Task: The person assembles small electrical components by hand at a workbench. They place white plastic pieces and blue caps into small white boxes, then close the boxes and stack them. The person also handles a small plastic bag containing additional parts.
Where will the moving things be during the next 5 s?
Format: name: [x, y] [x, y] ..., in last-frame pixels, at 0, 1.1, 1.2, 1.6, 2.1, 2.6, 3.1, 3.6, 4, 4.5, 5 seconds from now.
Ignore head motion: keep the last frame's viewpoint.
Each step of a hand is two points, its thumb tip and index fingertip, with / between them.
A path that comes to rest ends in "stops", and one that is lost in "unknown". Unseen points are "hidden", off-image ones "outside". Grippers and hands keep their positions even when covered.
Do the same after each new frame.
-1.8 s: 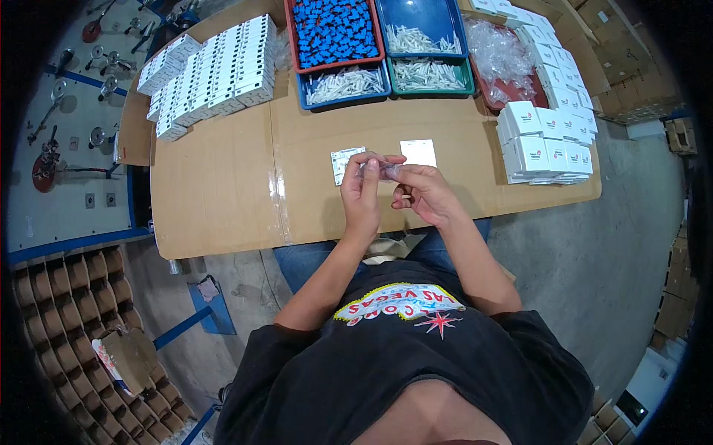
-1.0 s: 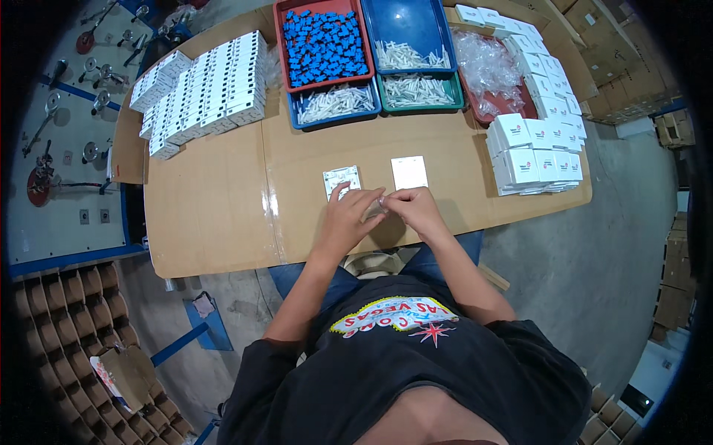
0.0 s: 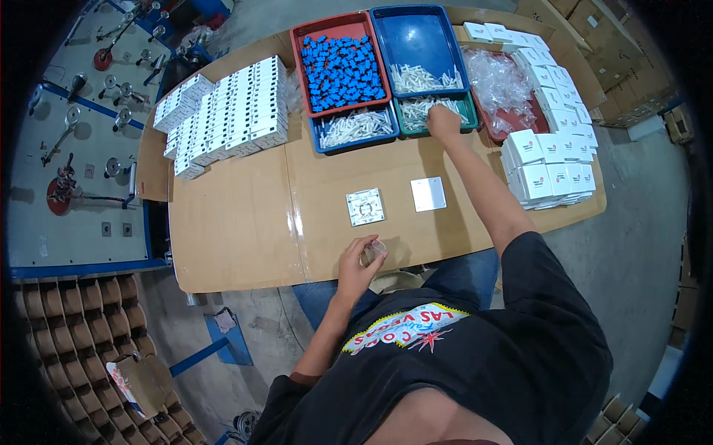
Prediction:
small clear plastic bag: [374, 251] [376, 241] [376, 241] [374, 242] [374, 238] [376, 221] [371, 219] [373, 240] [363, 253] [352, 234] [360, 219]
left hand: [383, 255]/[375, 237] [385, 243]/[377, 224] [385, 243]/[377, 225] [384, 244]/[376, 225] [382, 243]/[371, 223] [384, 229]/[373, 209] [382, 225]/[373, 203] [363, 228]/[384, 226] [354, 241]/[373, 237] [337, 229]/[357, 216] [343, 216]/[364, 203]
right hand: [432, 119]/[433, 118] [433, 117]/[433, 116] [433, 117]/[432, 117] [423, 113]/[423, 112] [425, 111]/[424, 111] [400, 174]/[400, 168] [384, 204]/[384, 200] [364, 135]/[363, 131] [352, 135]/[350, 129] [350, 115]/[351, 112] [362, 193]/[362, 188]

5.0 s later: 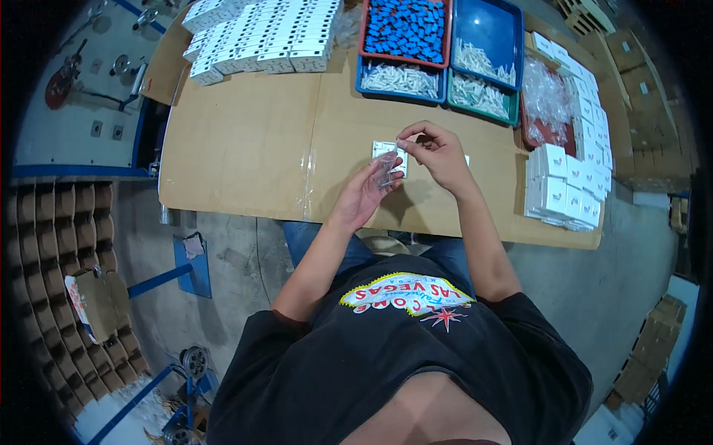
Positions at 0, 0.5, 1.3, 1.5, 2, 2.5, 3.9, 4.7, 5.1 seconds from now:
small clear plastic bag: [385, 169] [393, 173] [398, 173] [394, 189] [394, 207] [398, 204] [408, 188] stops
left hand: [371, 160]/[393, 155] [381, 159]/[400, 157] [387, 165]/[406, 164] [386, 179]/[404, 180] [385, 197]/[405, 201] [385, 191]/[405, 194] [400, 179]/[419, 183] [405, 180]/[425, 188] [405, 179]/[425, 188]
right hand: [402, 143]/[402, 138] [403, 156]/[400, 156] [416, 139]/[408, 145] [456, 97]/[454, 97] [470, 71]/[474, 71] [486, 66]/[486, 64] [413, 174]/[409, 171] [484, 100]/[485, 97] [482, 101]/[482, 96]

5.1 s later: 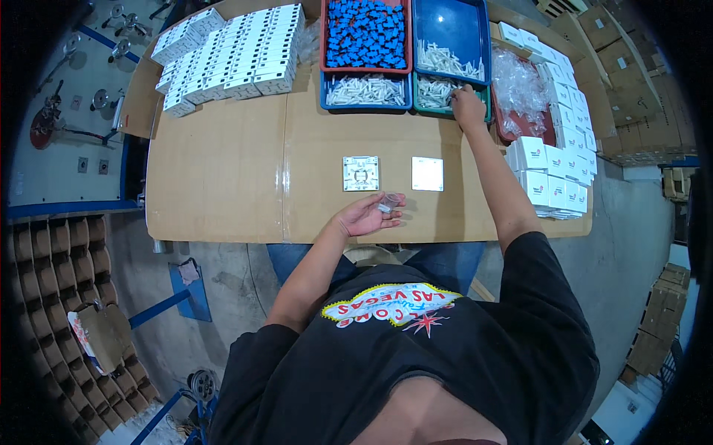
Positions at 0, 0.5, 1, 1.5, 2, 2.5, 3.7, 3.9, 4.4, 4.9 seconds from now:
small clear plastic bag: [388, 204] [384, 202] [386, 200] [387, 201] [384, 201] [388, 200] [381, 178] [391, 178] [382, 188] [388, 184]
left hand: [380, 191]/[402, 197] [375, 188]/[399, 194] [378, 187]/[398, 192] [378, 187]/[396, 191] [377, 188]/[395, 191] [380, 188]/[402, 192] [366, 166]/[394, 164] [376, 166]/[403, 165] [370, 174]/[391, 173] [381, 177]/[396, 180]
right hand: [454, 100]/[453, 95] [435, 133]/[432, 127] [402, 193]/[396, 190] [395, 187]/[388, 177] [387, 192]/[380, 184] [394, 158]/[390, 152] [418, 144]/[420, 136] [417, 155]/[421, 143] [390, 176]/[391, 173] [400, 181]/[401, 177]

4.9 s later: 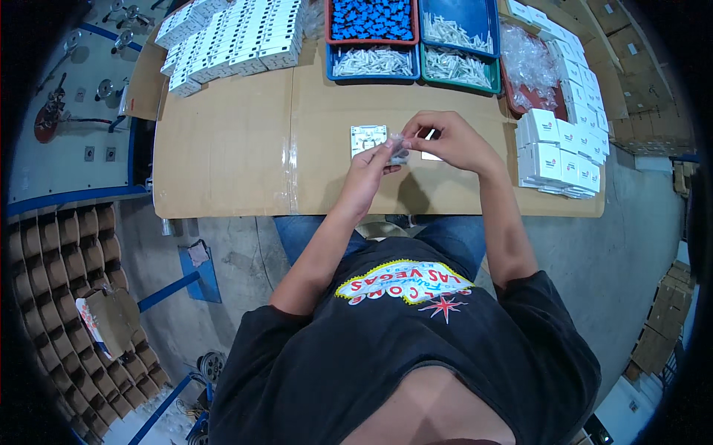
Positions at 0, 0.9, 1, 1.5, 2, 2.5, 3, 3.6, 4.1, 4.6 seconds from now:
small clear plastic bag: [397, 150] [389, 145] [389, 144] [387, 142] [389, 144] [387, 149] [387, 150] [389, 171] [374, 161] [370, 147]
left hand: [389, 143]/[405, 147] [386, 140]/[386, 136] [384, 139]/[386, 136] [380, 138]/[383, 135] [381, 137]/[384, 132] [379, 140]/[380, 135] [385, 143]/[385, 138] [373, 149]/[378, 144] [372, 162]/[370, 149] [364, 149]/[362, 141]
right hand: [408, 146]/[409, 143] [401, 142]/[399, 138] [402, 141]/[400, 137] [400, 137]/[399, 134] [399, 139]/[399, 134] [395, 145]/[395, 140] [395, 144]/[396, 141] [399, 166]/[393, 159] [385, 162]/[380, 157] [379, 147]/[376, 144]

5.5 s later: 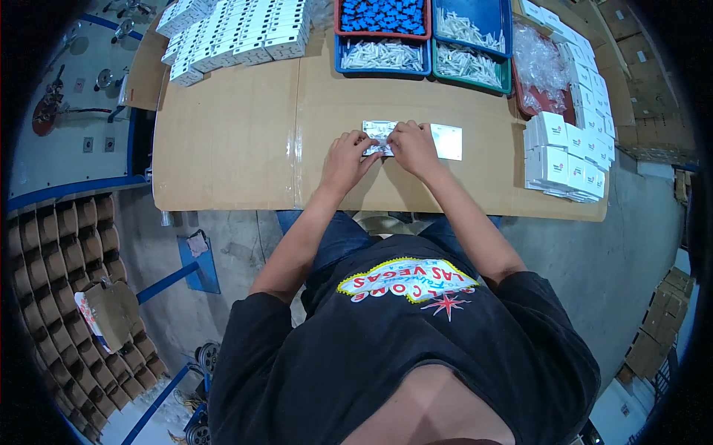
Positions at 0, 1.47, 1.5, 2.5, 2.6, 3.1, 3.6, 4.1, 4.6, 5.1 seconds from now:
white square box base: [380, 138] [380, 138] [380, 138] [380, 138] [380, 138] [380, 138] [380, 138] [382, 139] [374, 144] [388, 152]
white square box lid: [447, 142] [447, 142] [447, 142] [447, 142] [447, 142] [447, 142] [444, 142] [461, 124] [451, 124] [409, 123]
left hand: [379, 156]/[375, 143] [381, 156]/[376, 145] [381, 156]/[376, 145] [381, 156]/[372, 145] [380, 157]/[372, 145] [381, 156]/[366, 129] [387, 160]/[360, 121] [377, 151]/[369, 124] [347, 134]/[381, 118] [358, 133]/[393, 128]
right hand: [395, 147]/[392, 144] [397, 149]/[394, 145] [397, 149]/[395, 145] [399, 145]/[395, 142] [399, 145]/[395, 143] [407, 152]/[399, 143] [444, 148]/[464, 140] [469, 119]/[472, 115] [479, 113]/[447, 97] [414, 135]/[403, 109]

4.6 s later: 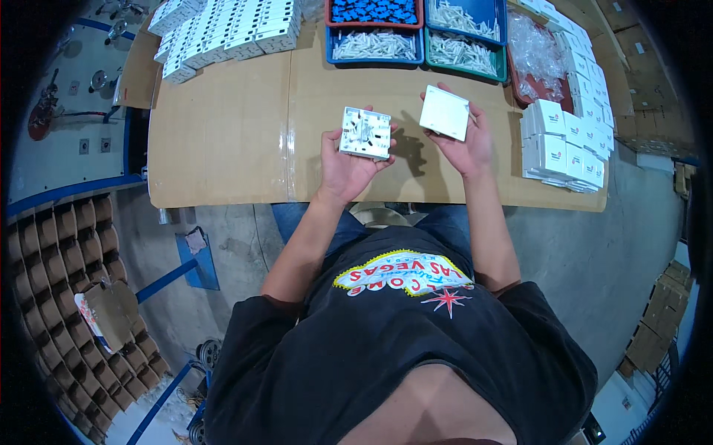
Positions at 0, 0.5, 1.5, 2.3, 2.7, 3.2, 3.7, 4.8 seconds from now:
small clear plastic bag: [365, 133] [381, 140] hidden hidden hidden [363, 135] stops
white square box base: [365, 133] [380, 141] [381, 138] [381, 138] [381, 136] [362, 138] stops
white square box lid: [444, 112] [400, 111] [388, 137] [389, 136] [392, 134] [414, 133] [407, 143] [409, 144]
left hand: [338, 124]/[373, 108] [350, 123]/[386, 117] [356, 122]/[387, 123] [357, 123]/[387, 122] [357, 119]/[388, 116] [365, 143]/[339, 119] [367, 159]/[342, 121] [377, 157]/[347, 126]
right hand: [474, 101]/[440, 85] [406, 123]/[395, 97] [376, 167]/[371, 124] [377, 169]/[370, 125] [379, 162]/[379, 116] [411, 145]/[424, 126] [410, 136]/[414, 128] outside

